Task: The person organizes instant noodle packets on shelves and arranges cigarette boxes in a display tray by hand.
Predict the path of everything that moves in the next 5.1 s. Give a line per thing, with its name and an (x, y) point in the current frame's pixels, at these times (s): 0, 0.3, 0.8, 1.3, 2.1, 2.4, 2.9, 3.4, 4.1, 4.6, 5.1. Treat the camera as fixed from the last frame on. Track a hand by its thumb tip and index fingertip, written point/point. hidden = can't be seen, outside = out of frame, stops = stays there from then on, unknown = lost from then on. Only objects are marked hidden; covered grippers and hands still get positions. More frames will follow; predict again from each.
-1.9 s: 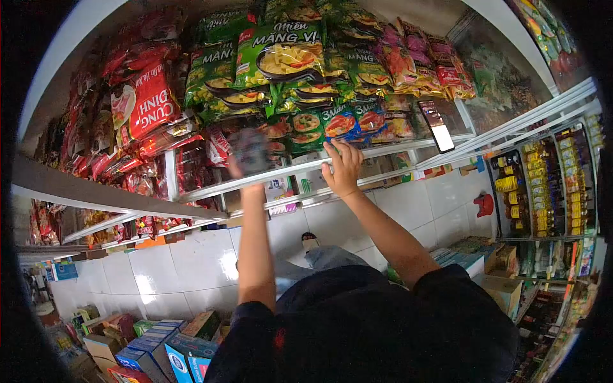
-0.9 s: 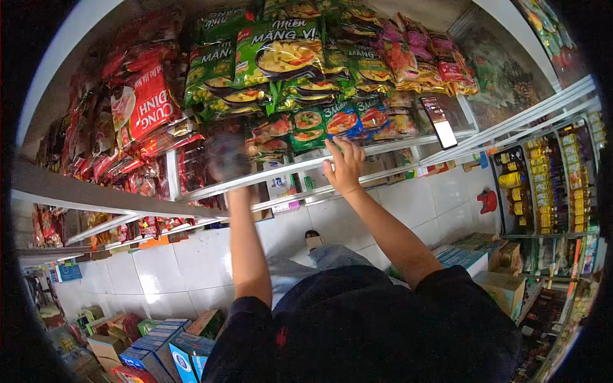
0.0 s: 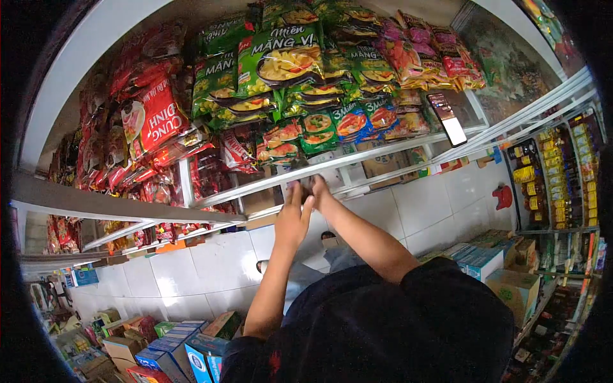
gray patterned cleaning cloth: (305, 182) (286, 147) (267, 148) (258, 149) (339, 132) (303, 135) (278, 143) (382, 124) (279, 147) (358, 142) (365, 142)
left hand: (308, 197)/(294, 182) (272, 180)/(261, 159) (277, 183)/(265, 168) stops
right hand: (308, 164)/(296, 167) (305, 134)/(287, 135) (289, 136)/(271, 134) (301, 137)/(284, 135) (336, 131)/(328, 126) (302, 127)/(282, 122) (299, 127)/(280, 125) (395, 129)/(386, 114) (314, 143)/(304, 136) (368, 137)/(357, 132) (371, 134)/(361, 134)

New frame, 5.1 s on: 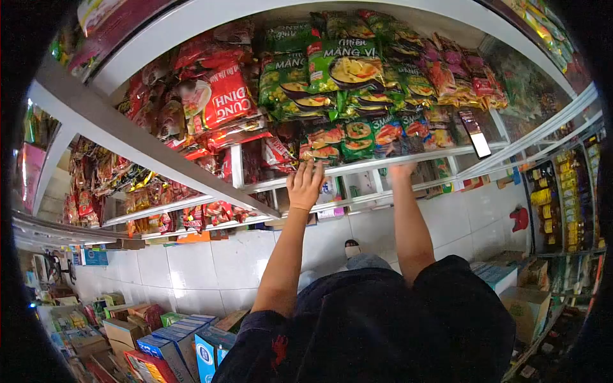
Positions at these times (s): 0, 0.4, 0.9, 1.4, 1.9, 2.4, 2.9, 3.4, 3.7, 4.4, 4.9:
gray patterned cleaning cloth: (404, 148) (380, 153) (390, 155) (395, 171) (380, 131) (389, 130) (363, 139) (269, 163) (239, 170) (184, 187) (179, 186)
left hand: (327, 176)/(319, 161) (326, 176)/(318, 160) (326, 176)/(319, 160) (325, 176)/(319, 160) (326, 176)/(319, 160) (321, 179)/(318, 162) (318, 186)/(316, 167) (223, 203)/(207, 190) (218, 199)/(207, 185) (186, 192)/(177, 177) (185, 188)/(170, 181)
right hand: (410, 142)/(401, 141) (392, 147)/(382, 144) (401, 147)/(391, 146) (412, 156)/(400, 152) (377, 135)/(385, 133) (385, 130)/(391, 123) (360, 143)/(363, 130) (272, 168)/(269, 154) (240, 175)/(235, 158) (369, 170)/(366, 162) (464, 135)/(471, 124)

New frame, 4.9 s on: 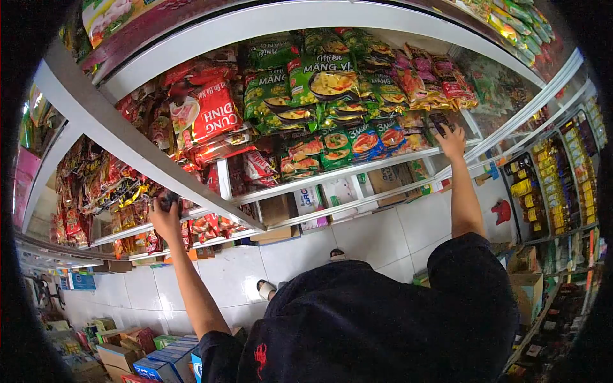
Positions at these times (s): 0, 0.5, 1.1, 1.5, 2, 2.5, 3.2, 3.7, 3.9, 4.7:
gray patterned cleaning cloth: (168, 201) (176, 202) (179, 197) (189, 197) (200, 188) (205, 190) (171, 196) (174, 194) (176, 193) (181, 189)
left hand: (174, 203)/(159, 196) (184, 200)/(170, 197) (190, 197)/(174, 189) (201, 197)/(191, 187) (202, 196)/(192, 185) (210, 196)/(199, 186) (186, 197)/(175, 188) (192, 187)/(180, 185) (201, 186)/(188, 179) (199, 188)/(186, 181)
right hand: (436, 136)/(443, 125) (441, 138)/(450, 120) (435, 138)/(442, 123) (345, 160)/(346, 146) (338, 159)/(332, 147) (339, 158)/(334, 147) (337, 157)/(332, 149) (453, 120)/(453, 120) (453, 116)/(456, 120) (431, 119)/(441, 104)

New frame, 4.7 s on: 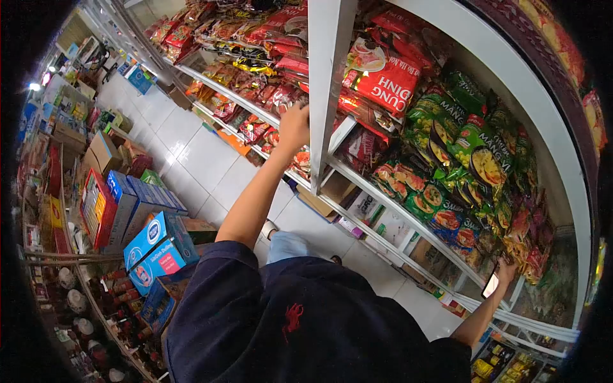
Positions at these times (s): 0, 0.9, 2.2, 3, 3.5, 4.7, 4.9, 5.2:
gray patterned cleaning cloth: (302, 105) (277, 104) (319, 113) (299, 104) hidden (382, 168) (414, 199) (388, 176)
left hand: (316, 120)/(313, 105) (292, 108)/(289, 98) (322, 131)/(322, 113) (302, 117)/(295, 101) (307, 120)/(299, 104) (364, 194)/(362, 166) (365, 188)/(361, 155) (364, 188)/(360, 157)
right hand: (501, 258)/(517, 256) (502, 267)/(502, 269) (453, 229)/(451, 228) (451, 231)/(452, 229) (449, 234)/(450, 230) (383, 179)/(390, 164) (409, 208)/(416, 193) (386, 187)/(393, 173)

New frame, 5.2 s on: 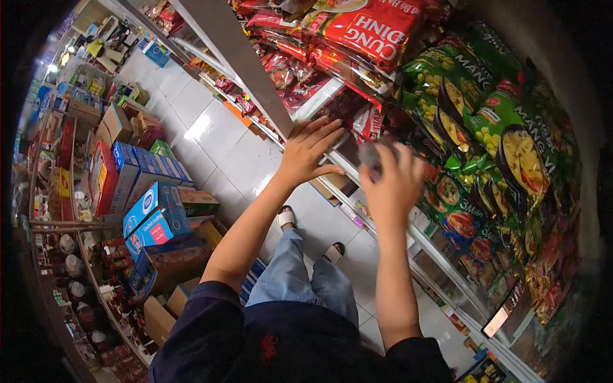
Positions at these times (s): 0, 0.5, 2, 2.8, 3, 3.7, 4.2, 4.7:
gray patterned cleaning cloth: (375, 157) (443, 220) (438, 220) (370, 134) (429, 199) hidden hidden (283, 89)
left hand: (344, 171)/(341, 128) (345, 171)/(343, 129) (426, 230)/(454, 206) (378, 163)/(381, 136) (415, 203)/(424, 183) (250, 100)/(258, 88) (284, 109)/(301, 86) (280, 100)/(288, 72)
right hand: (373, 172)/(383, 153) (425, 225)/(446, 215) (506, 271)/(515, 285) (488, 254)/(498, 260) (487, 255)/(496, 257) (308, 125)/(311, 103) (306, 115)/(310, 100) (354, 143)/(363, 134)

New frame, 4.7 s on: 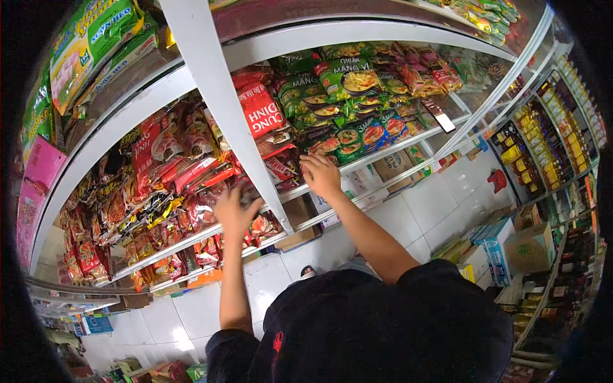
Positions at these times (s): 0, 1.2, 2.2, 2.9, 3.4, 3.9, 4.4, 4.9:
gray patterned cleaning cloth: (247, 195) (230, 199) (151, 243) (115, 250) (159, 235) (248, 190) (355, 144) (340, 151)
left hand: (253, 202)/(238, 186) (233, 206)/(223, 194) (154, 242)/(143, 241) (120, 249)/(112, 253) (167, 234)/(156, 233) (225, 178)/(248, 168) (258, 222)/(238, 203) (264, 236)/(256, 224)
right hand: (305, 170)/(302, 163) (308, 171)/(301, 162) (311, 171)/(306, 163) (310, 173)/(309, 161) (310, 173)/(308, 163) (259, 189)/(255, 169) (358, 152)/(360, 140) (340, 164)/(344, 149)

